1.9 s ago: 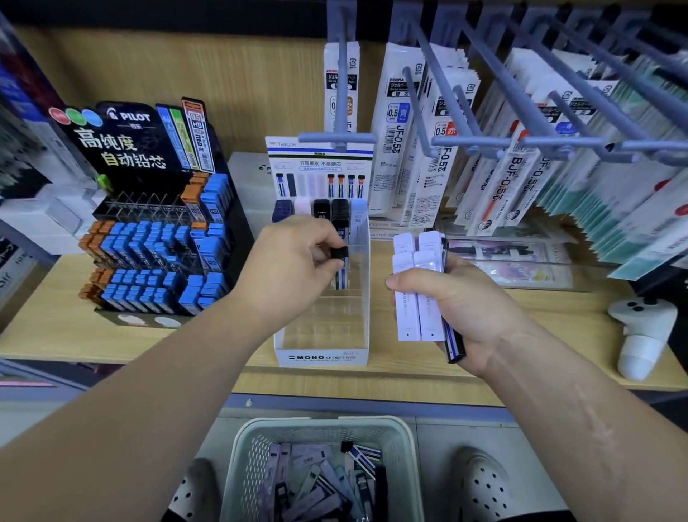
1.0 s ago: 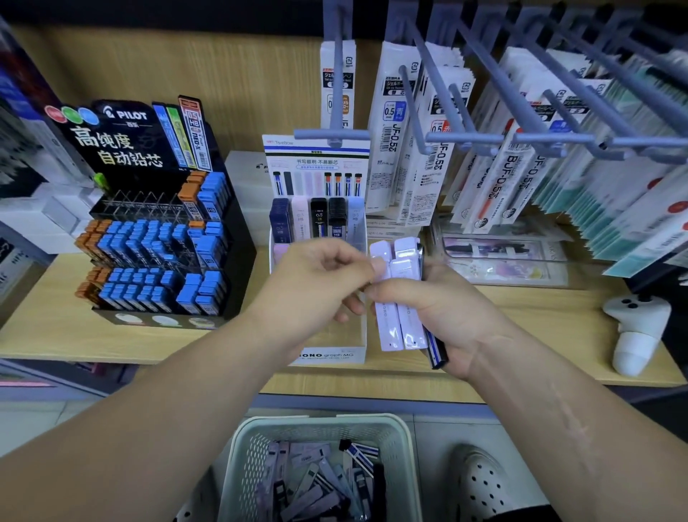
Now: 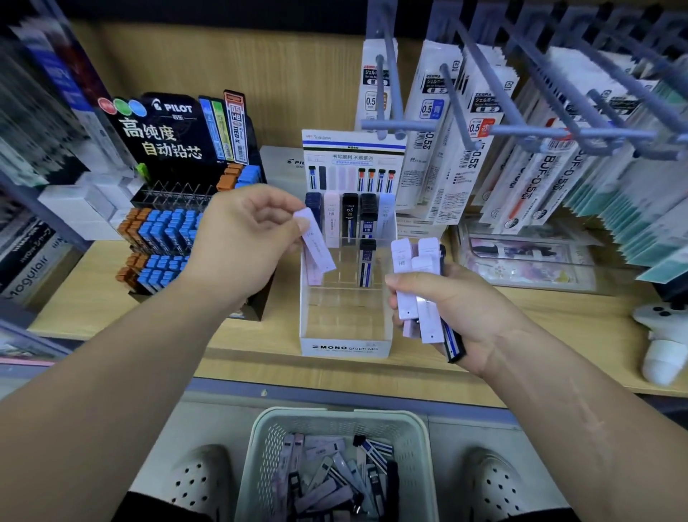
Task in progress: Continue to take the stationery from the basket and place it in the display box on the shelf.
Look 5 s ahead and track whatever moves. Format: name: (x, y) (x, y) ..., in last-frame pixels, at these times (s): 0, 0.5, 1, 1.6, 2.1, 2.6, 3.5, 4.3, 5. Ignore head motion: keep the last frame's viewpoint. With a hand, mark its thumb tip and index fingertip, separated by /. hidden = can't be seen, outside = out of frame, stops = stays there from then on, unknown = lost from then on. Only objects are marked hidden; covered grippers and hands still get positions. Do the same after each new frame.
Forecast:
bunch of lavender, pink and black lead cases: (427, 296) (426, 296) (426, 297) (420, 297) (424, 299) (427, 300) (408, 296) (416, 299) (416, 302)
lavender lead case: (315, 240) (331, 255) (333, 262) (330, 263) hidden hidden hidden hidden hidden
lavender lead case: (404, 279) (405, 278) (404, 280) (352, 248) (331, 261) (331, 263) hidden hidden hidden
lavender lead case: (428, 301) (428, 301) (429, 304) (416, 301) (420, 304) (425, 305) (371, 274) (332, 262) (331, 268)
left hand: (302, 221)/(303, 213) (325, 242)/(329, 235) (340, 237)/(339, 226) (333, 222)/(336, 221) (330, 242)/(334, 240) (328, 249)/(331, 239) (365, 244)/(361, 247) (327, 247)/(330, 243) (323, 259)/(329, 248)
right hand: (382, 280)/(389, 265) (383, 281)/(389, 267) (382, 286)/(390, 274) (375, 274)/(376, 268) (374, 282)/(384, 274) (377, 287)/(384, 274) (351, 296)/(358, 274) (366, 293)/(377, 275) (364, 299)/(380, 279)

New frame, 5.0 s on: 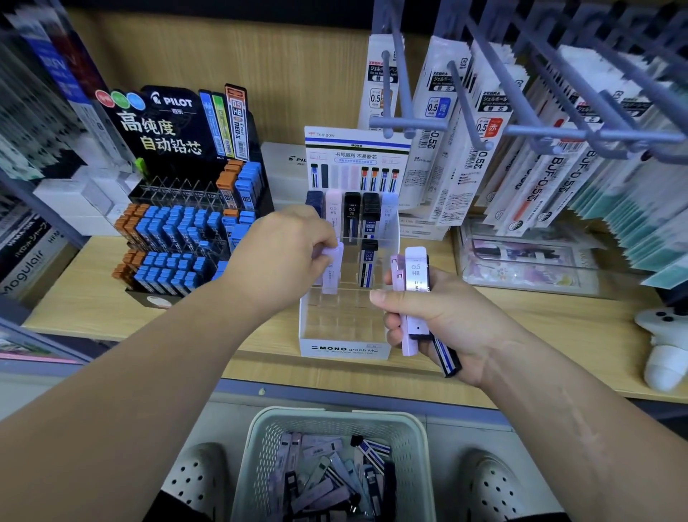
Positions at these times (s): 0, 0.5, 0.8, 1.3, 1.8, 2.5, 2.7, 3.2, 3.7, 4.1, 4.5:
bunch of lavender, pink and black lead cases: (418, 305) (402, 318) (408, 313) (411, 308) (409, 309) (409, 303) (411, 297) (401, 299) (403, 300) (403, 301) (400, 295)
lavender lead case: (417, 288) (394, 299) (373, 259) (331, 261) (333, 274) (329, 272) (327, 272) stops
pink lead case: hidden hidden hidden (391, 281) (388, 281) (378, 290) (380, 281) (309, 250) (311, 261) (313, 263) hidden
pink lead case: hidden hidden hidden hidden hidden (397, 299) (398, 290) (390, 291) (390, 287) (389, 290) (384, 282)
left hand: (324, 258)/(330, 248) (389, 264)/(388, 260) (357, 230)/(362, 231) (324, 244)/(324, 241) (336, 257)/(339, 252) (369, 251)/(365, 261) (372, 240)/(370, 242) (293, 215)/(296, 210) (315, 242)/(317, 238) (315, 247)/(315, 241) (377, 265)/(380, 257)
right hand: (366, 301)/(382, 281) (345, 316)/(360, 295) (354, 307)/(358, 281) (357, 302)/(374, 282) (358, 303)/(366, 285) (361, 287)/(353, 283) (367, 275)/(354, 272) (357, 274)/(341, 278) (360, 277)/(346, 279) (364, 276)/(338, 276) (365, 256)/(340, 281)

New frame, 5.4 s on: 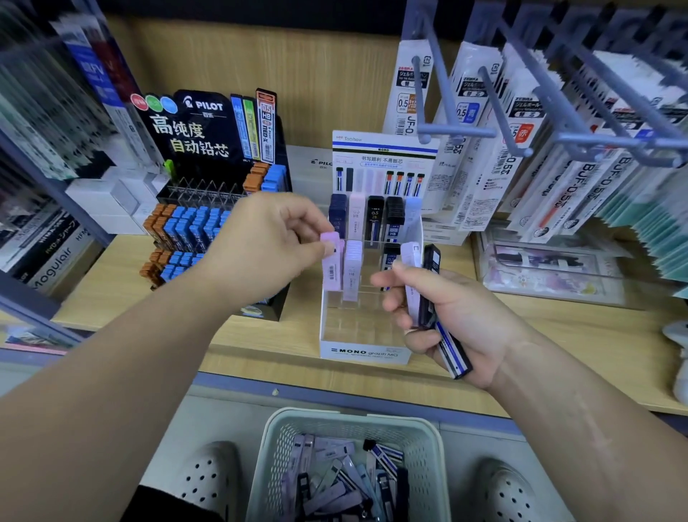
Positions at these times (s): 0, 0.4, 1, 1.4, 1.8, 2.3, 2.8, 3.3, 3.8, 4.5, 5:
bunch of lavender, pink and black lead cases: (429, 302) (439, 304) (428, 319) (456, 312) (461, 304) (460, 307) (452, 314) (440, 345) hidden hidden hidden
lavender lead case: (412, 282) (419, 277) (403, 293) (379, 246) (349, 262) (350, 277) (351, 282) (351, 278) stops
black-capped striped lead case: hidden hidden hidden hidden hidden hidden hidden (412, 295) (377, 243) (395, 269) (393, 273)
black-capped striped lead case: hidden hidden hidden hidden hidden hidden hidden (456, 369) (476, 320) (460, 307) (453, 285)
left hand: (331, 244)/(331, 240) (339, 256)/(337, 247) (391, 258)/(396, 257) (348, 229)/(345, 232) (341, 245)/(332, 245) (350, 264)/(345, 262) (357, 265)/(348, 259) (394, 251)/(397, 254) (371, 213)/(372, 206) (407, 244)/(407, 239) (405, 242)/(399, 244)
right hand: (388, 270)/(370, 288) (407, 288)/(374, 281) (389, 303)/(352, 300) (413, 285)/(400, 277) (424, 280)/(403, 269) (424, 282)/(402, 270) (410, 294)/(387, 283) (377, 299)/(364, 322) (459, 262)/(438, 261) (461, 282)/(471, 248) (452, 266)/(454, 244)

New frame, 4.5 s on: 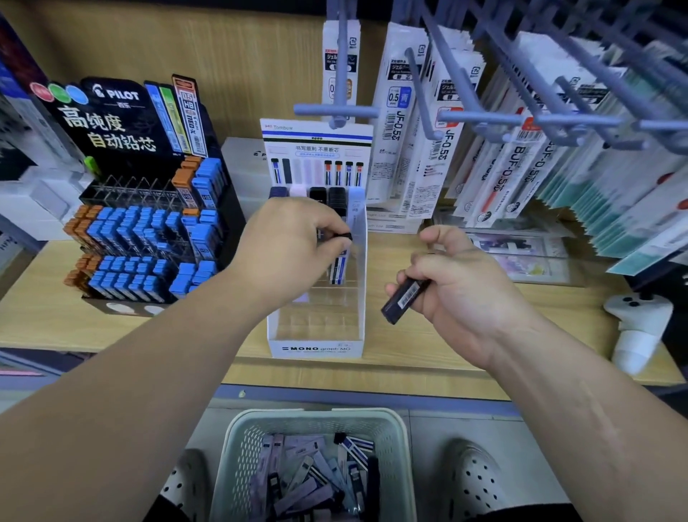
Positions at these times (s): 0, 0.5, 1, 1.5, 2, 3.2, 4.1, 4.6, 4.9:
black-capped striped lead case: (406, 296) (398, 274) (372, 246) (357, 254) (347, 262) (345, 268) (345, 268) (345, 268) hidden
left hand: (349, 235)/(349, 230) (346, 234)/(340, 235) (354, 255)/(355, 264) (301, 293)/(273, 203) (296, 297)/(272, 206) (270, 288)/(253, 223) (230, 471)/(233, 475) (227, 478)/(236, 483) (227, 479)/(237, 482)
right hand: (404, 271)/(411, 236) (392, 256)/(394, 233) (380, 240)/(375, 206) (363, 242)/(359, 230) (354, 249)/(348, 239) (365, 253)/(362, 247) (324, 480)/(365, 461) (308, 489)/(369, 455) (305, 485)/(343, 474)

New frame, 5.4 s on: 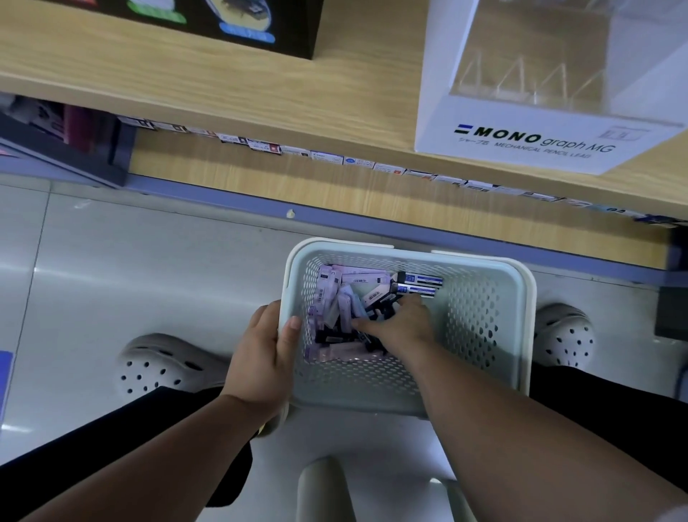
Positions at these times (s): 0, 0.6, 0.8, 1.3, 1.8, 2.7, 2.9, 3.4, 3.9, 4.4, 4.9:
bunch of blue, lavender and navy lead cases: (360, 310) (356, 309) (356, 308) (356, 302) (355, 297) (346, 298) (343, 297) (344, 297) (342, 297) (348, 301) (347, 302)
right hand: (349, 318)/(396, 302) (336, 311)/(355, 312) (331, 303)/(377, 301) (328, 295)/(366, 310) (317, 293)/(373, 308) (329, 302)/(348, 299) (325, 300)/(339, 297) (322, 293)/(344, 296) (324, 298)/(341, 300) (330, 301)/(349, 282) (318, 299)/(341, 289)

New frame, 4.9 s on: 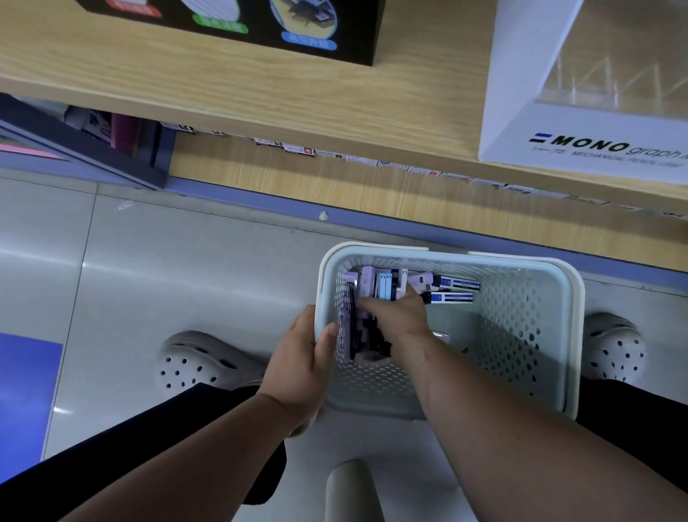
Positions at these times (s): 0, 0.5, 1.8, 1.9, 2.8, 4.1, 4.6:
bunch of blue, lavender and navy lead cases: (380, 306) (405, 317) hidden hidden hidden hidden hidden
right hand: (350, 302)/(373, 293) (381, 308)/(418, 289) unknown

